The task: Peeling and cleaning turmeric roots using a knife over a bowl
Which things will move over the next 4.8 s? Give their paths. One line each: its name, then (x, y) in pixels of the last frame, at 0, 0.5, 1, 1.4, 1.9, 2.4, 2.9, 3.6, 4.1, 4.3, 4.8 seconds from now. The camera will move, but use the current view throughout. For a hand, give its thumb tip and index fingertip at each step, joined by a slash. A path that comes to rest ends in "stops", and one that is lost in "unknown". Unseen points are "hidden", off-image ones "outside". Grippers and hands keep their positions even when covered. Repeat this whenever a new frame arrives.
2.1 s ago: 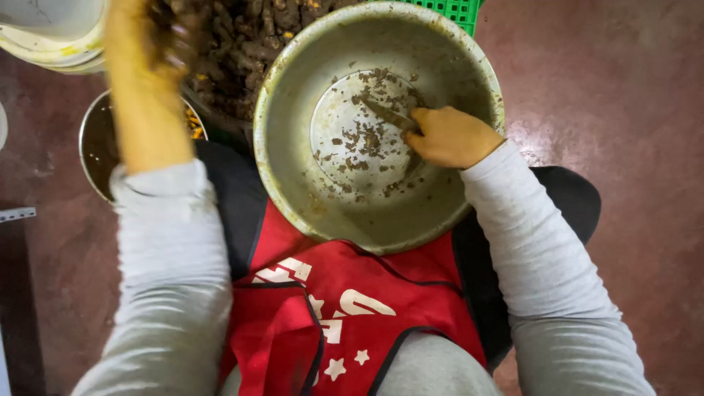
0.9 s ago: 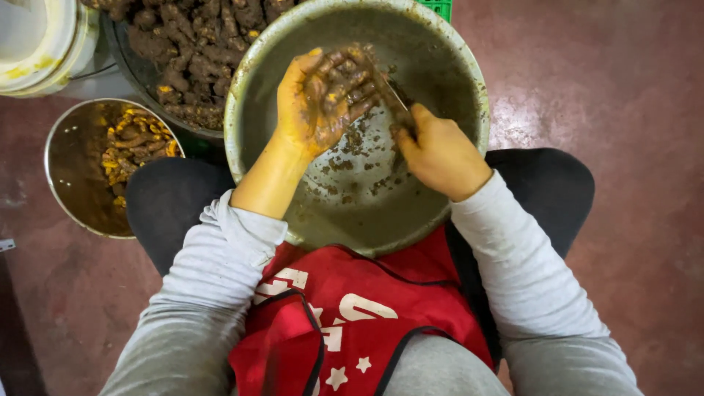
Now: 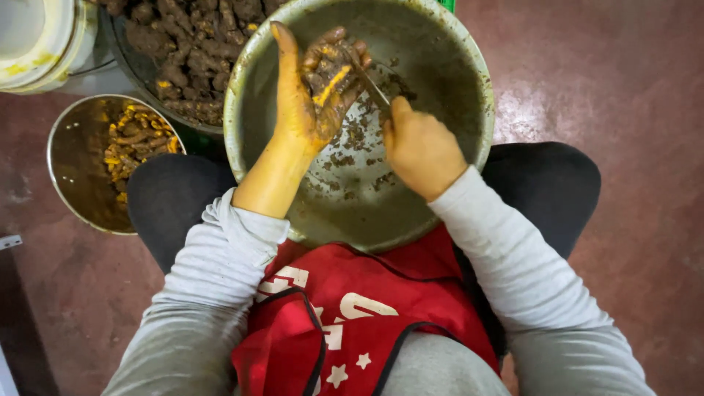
small kitchen knife: (377, 92) (349, 131) (378, 91) (362, 115) (364, 115) (367, 78) (342, 113) (344, 106) (361, 100) (332, 130) (346, 119)
finger-shaped turmeric root: (332, 84) (332, 79) (332, 86) (332, 85) (332, 85) (329, 82) (328, 82) (331, 80) (330, 80) (322, 80) (317, 80)
left hand: (275, 31)/(341, 36) (262, 28)/(333, 38) (269, 29)/(338, 43) (271, 30)/(333, 44) (275, 26)/(339, 45) (321, 48)/(342, 36) (317, 51)/(337, 41) (320, 48)/(335, 41) (323, 54)/(330, 46) (316, 50)/(327, 58) (315, 45)/(320, 57)
right hand: (386, 125)/(398, 123) (360, 156)/(369, 152) (386, 120)/(393, 118) (374, 139)/(379, 136) (370, 136)/(381, 136) (374, 110)/(389, 109) (350, 141)/(365, 137) (351, 134)/(365, 134) (365, 122)/(377, 119) (344, 150)/(354, 145) (350, 137)/(363, 132)

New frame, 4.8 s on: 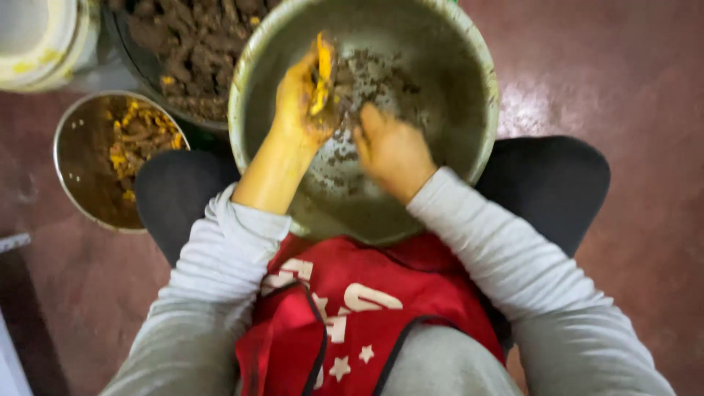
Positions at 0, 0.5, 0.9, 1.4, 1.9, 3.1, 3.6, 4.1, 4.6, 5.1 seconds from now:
small kitchen knife: (352, 114) (338, 127) (342, 102) (366, 65) (338, 116) (342, 109) (360, 92) (345, 111) (346, 107) (336, 122)
left hand: (320, 41)/(325, 52) (321, 32)/(330, 43) (323, 32)/(326, 51) (335, 37)/(364, 46) (316, 32)/(353, 43) (316, 28)/(345, 49) (322, 22)/(341, 40) (297, 20)/(338, 33) (298, 23)/(351, 29) (295, 26)/(343, 26)
right hand: (356, 133)/(368, 128) (348, 150)/(357, 145) (350, 129)/(365, 124) (376, 95)/(390, 93) (350, 138)/(362, 133) (352, 128)/(367, 123) (361, 107)/(376, 112) (354, 132)/(364, 128) (350, 125)/(367, 128) (351, 144)/(359, 146)

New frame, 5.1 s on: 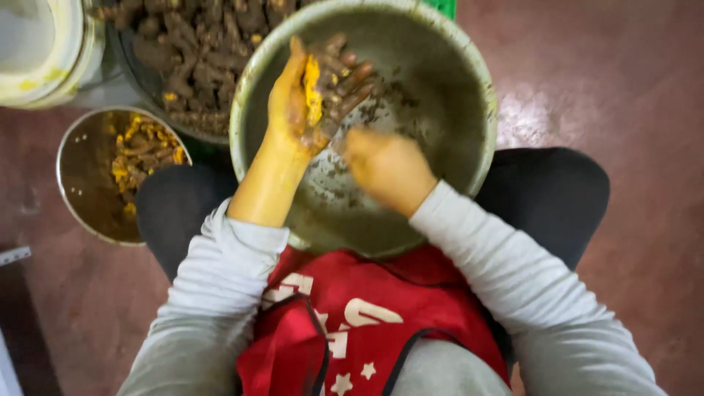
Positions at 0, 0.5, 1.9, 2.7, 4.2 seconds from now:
small kitchen knife: (336, 135) (359, 91) (423, 74) (378, 71) (355, 117)
finger-shaped turmeric root: (313, 89) (330, 97) (357, 73) (337, 70) (327, 76)
left hand: (294, 42)/(342, 41) (308, 45)/(345, 39) (342, 62)/(355, 42) (281, 36)/(333, 31) (257, 31)/(324, 50)
right hand: (351, 157)/(359, 158) (363, 115)/(379, 121) (396, 86)/(405, 80) (384, 108)/(390, 113) (364, 138)/(378, 132)

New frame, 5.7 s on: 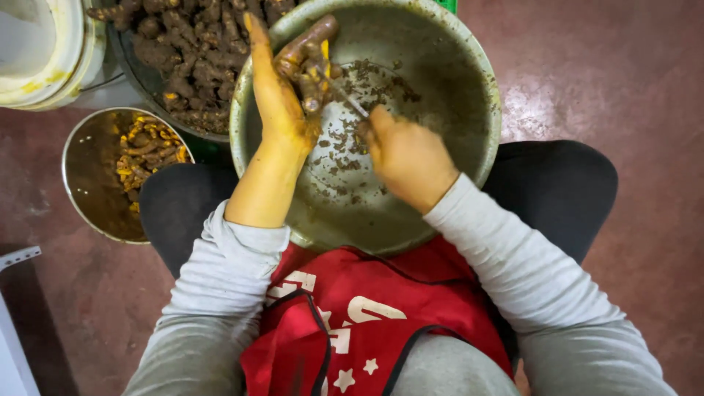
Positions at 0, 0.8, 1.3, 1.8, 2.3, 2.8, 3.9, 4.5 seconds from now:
small kitchen knife: (356, 107) (370, 97) (359, 116) (361, 97) (363, 87) (379, 89) (363, 103) (381, 87)
finger-shaped turmeric root: (320, 66) (324, 58) (341, 67) (338, 55) (335, 50) (341, 93) (348, 91) (345, 77)
left hand: (248, 23)/(335, 24) (264, 25)/(330, 21) (300, 43)/(354, 48) (308, 30)/(303, 82) (294, 20)/(362, 44) (308, 32)/(345, 95) (369, 73)/(372, 109) (309, 42)/(314, 28)
right hand: (364, 133)/(379, 132) (387, 126)/(402, 115) (362, 143)/(377, 152) (378, 127)/(389, 120) (381, 105)/(382, 83) (373, 104)/(391, 125) (360, 118)/(378, 148) (372, 102)/(383, 114)

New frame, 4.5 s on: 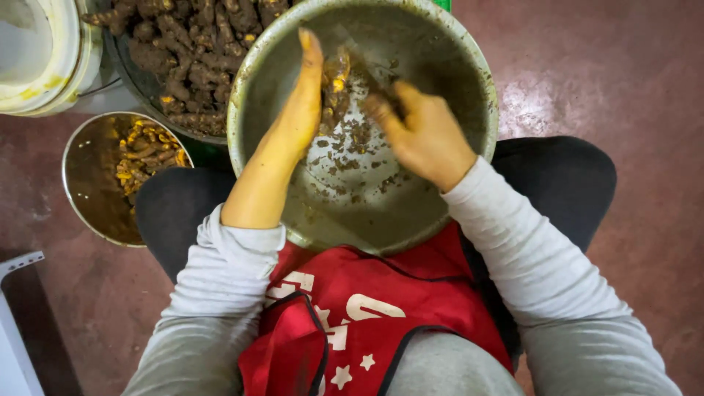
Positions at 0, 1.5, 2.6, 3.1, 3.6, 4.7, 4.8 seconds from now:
small kitchen knife: (376, 86) (377, 68) (379, 50) (381, 77) (362, 75) (345, 104) (344, 106)
finger-shaped turmeric root: (340, 77) (342, 90) (352, 98) (351, 92) (349, 79) (342, 73) (340, 75)
left hand: (302, 42)/(308, 28) (340, 130)/(327, 123) (354, 136)/(366, 83) (344, 128)/(366, 71) (308, 37)/(375, 54) (352, 61)/(364, 46) (351, 65)/(364, 50)
right hand: (367, 101)/(380, 113) (387, 100)/(396, 93) (394, 87)/(403, 81) (387, 102)/(397, 101) (375, 103)/(388, 106) (338, 126)/(350, 139) (335, 129)/(343, 138)

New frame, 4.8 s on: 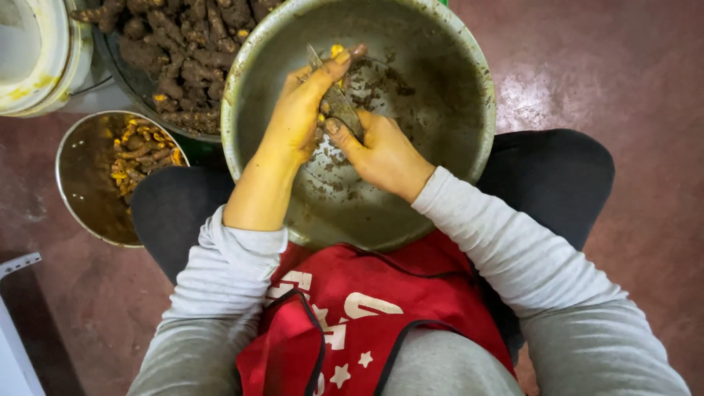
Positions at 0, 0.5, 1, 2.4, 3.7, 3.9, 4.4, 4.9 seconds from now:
small kitchen knife: (340, 105) (335, 107) (339, 116) (347, 118) (359, 96) (344, 125) (350, 95) (336, 135)
finger-shaped turmeric root: (336, 73) (325, 64) (327, 84) (306, 63) (309, 60) (305, 60) (320, 66) (305, 67)
left hand: (346, 63)/(360, 47) (302, 37)/(361, 40) (290, 58)/(354, 75) (308, 40)/(330, 23) (305, 46)/(346, 33) (304, 46)/(340, 31) (303, 28)/(359, 36) (284, 32)/(328, 31)
right hand: (331, 128)/(339, 137) (328, 132)/(337, 121) (334, 133)/(338, 155) (360, 133)/(385, 133) (369, 112)/(390, 119) (349, 139)/(375, 133) (358, 111)/(381, 110) (340, 145)/(367, 141)

